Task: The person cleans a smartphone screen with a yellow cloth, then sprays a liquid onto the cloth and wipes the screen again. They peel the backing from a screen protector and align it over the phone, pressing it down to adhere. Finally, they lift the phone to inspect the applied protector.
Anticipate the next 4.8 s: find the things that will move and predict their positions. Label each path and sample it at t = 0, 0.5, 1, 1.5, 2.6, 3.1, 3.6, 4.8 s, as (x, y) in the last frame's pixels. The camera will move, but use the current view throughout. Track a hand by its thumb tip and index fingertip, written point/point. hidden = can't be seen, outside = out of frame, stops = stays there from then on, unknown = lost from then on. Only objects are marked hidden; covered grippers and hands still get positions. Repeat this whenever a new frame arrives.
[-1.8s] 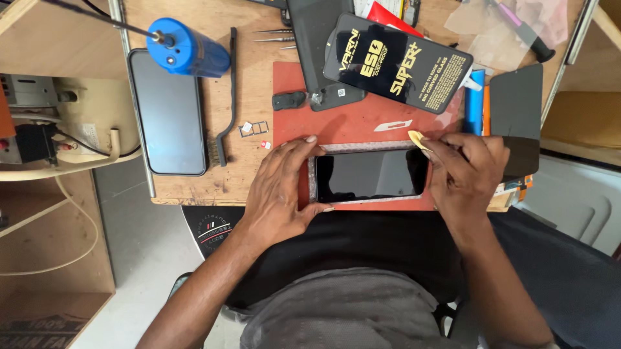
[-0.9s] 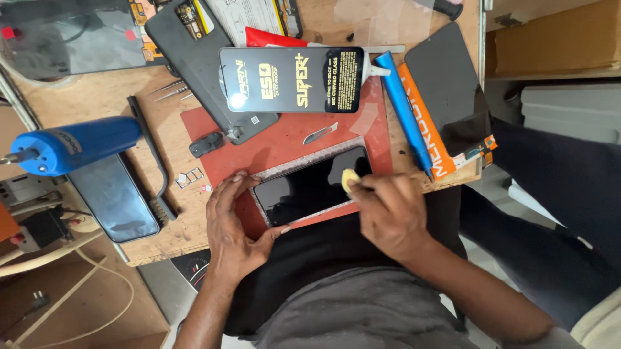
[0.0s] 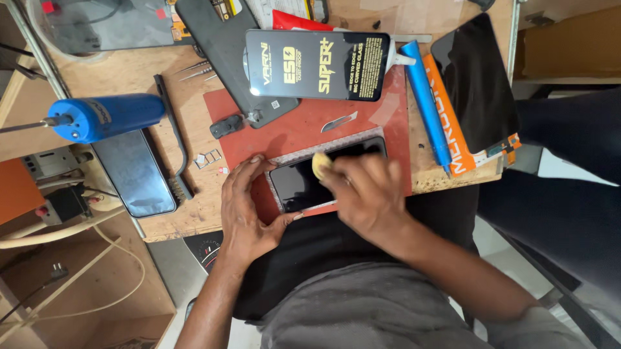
yellow cleaning cloth: (321, 166) (367, 144) (352, 167) (344, 185) (344, 155) (370, 144) (349, 174) (281, 202)
left hand: (303, 213)/(257, 158) (301, 215)/(256, 161) (301, 215)/(257, 160) (301, 214)/(256, 159) (300, 216)/(252, 161) (301, 213)/(257, 160) (295, 222)/(253, 157) (289, 223)/(259, 163)
right hand: (339, 175)/(331, 166) (368, 160)/(361, 151) (362, 182)/(352, 175) (352, 191)/(348, 182) (342, 170)/(344, 161) (367, 160)/(369, 151) (359, 189)/(355, 182) (291, 213)/(280, 205)

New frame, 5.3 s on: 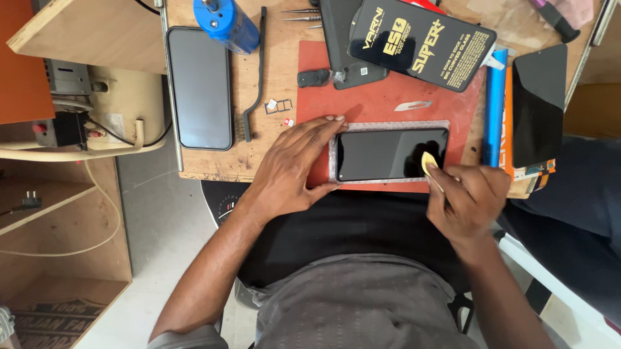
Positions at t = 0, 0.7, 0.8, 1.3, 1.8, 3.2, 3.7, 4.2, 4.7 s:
yellow cleaning cloth: (429, 164) (423, 170) (448, 158) (337, 147) (440, 134) (344, 185) (323, 209) (289, 201) (268, 201)
left hand: (337, 189)/(341, 118) (296, 153)/(287, 94) (298, 155)/(290, 96) (282, 150)/(271, 84) (266, 171)/(263, 119) (317, 204)/(322, 156) (292, 207)/(303, 186) (280, 200)/(275, 192) (263, 190)/(258, 188)
right hand: (429, 179)/(426, 171) (423, 182)/(427, 180) (439, 171)/(445, 159) (335, 168)/(335, 156) (430, 146)/(438, 133) (364, 200)/(360, 177) (336, 191)/(322, 161) (290, 127)/outside (282, 200)/(280, 185)

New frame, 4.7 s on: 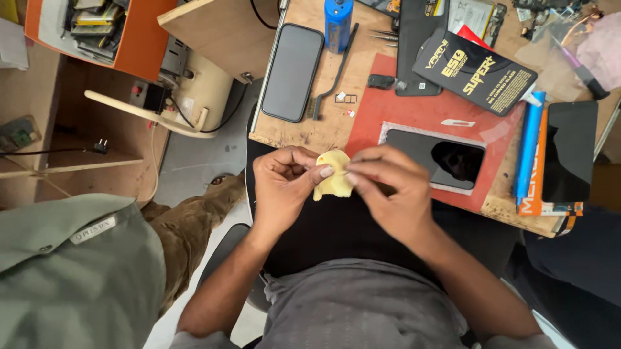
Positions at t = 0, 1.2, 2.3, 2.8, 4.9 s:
yellow cleaning cloth: (333, 174) (351, 184) (348, 182) (364, 184) (353, 175)
left hand: (328, 167)/(324, 165) (316, 178)/(318, 184) (333, 191)/(334, 177) (331, 192)/(332, 192) (335, 185)/(338, 178)
right hand: (349, 172)/(351, 159) (364, 169)/(357, 150) (367, 206)/(358, 184) (386, 182)/(381, 177) (442, 150)/(453, 129)

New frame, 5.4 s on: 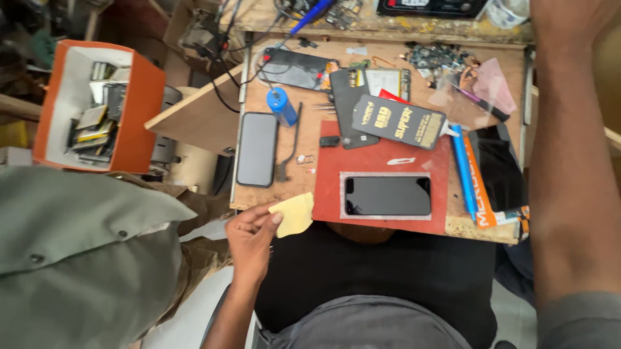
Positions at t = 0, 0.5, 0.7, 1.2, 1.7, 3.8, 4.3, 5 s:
yellow cleaning cloth: (293, 213) (249, 205) (251, 193) (247, 183) (254, 173) (318, 221) (366, 260) (432, 220)
small clear spray bottle: (508, 12) (439, 138) (335, 203) (310, 194) (312, 200) hidden hidden hidden
left hand: (279, 215)/(279, 203) (233, 213)/(234, 203) (233, 201)/(235, 192) (231, 192)/(232, 182) (232, 181)/(233, 181) (305, 224)/(310, 211) (362, 252)/(359, 236) (343, 225)/(334, 176)

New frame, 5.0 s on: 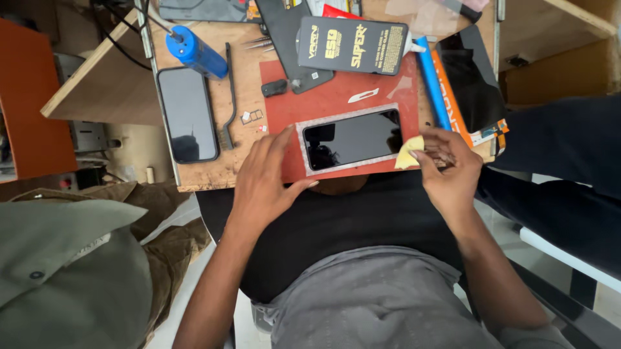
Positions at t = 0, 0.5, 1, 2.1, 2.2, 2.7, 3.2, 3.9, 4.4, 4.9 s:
yellow cleaning cloth: (409, 152) (361, 151) (334, 159) (309, 148) (308, 144) (310, 168) (357, 115) (400, 133) (392, 131) (397, 122)
left hand: (313, 183)/(289, 130) (314, 180)/(300, 128) (314, 179)/(299, 131) (316, 181)/(301, 133) (315, 180)/(301, 134) (313, 176)/(300, 127) stops
right hand: (416, 150)/(421, 138) (363, 161)/(361, 147) (345, 168)/(334, 163) (328, 158)/(317, 157) (321, 157)/(310, 156) (320, 167)/(308, 162) (356, 122)/(347, 118) (396, 144)/(394, 135) (394, 134)/(393, 129) (405, 133)/(401, 124)

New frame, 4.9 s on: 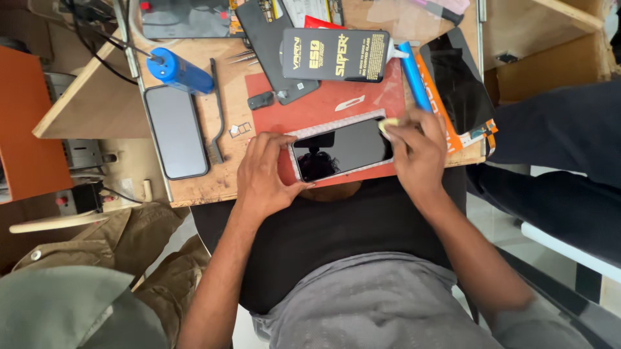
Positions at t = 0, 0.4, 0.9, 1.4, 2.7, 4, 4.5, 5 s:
yellow cleaning cloth: (387, 126) (388, 154) (386, 149) (321, 168) (322, 225) (399, 196) (389, 120) (356, 119)
left hand: (309, 187)/(292, 140) (308, 188)/(290, 141) (306, 188)/(288, 142) (298, 189)/(287, 139) (320, 221)/(321, 195) (305, 188)/(286, 169) (308, 187)/(283, 140) (307, 188)/(279, 140)
right hand: (395, 137)/(390, 128) (392, 156)/(388, 146) (388, 154)/(389, 147) (320, 175)/(320, 169) (334, 217)/(326, 191) (389, 192)/(393, 185) (394, 126)/(392, 114) (369, 130)/(361, 118)

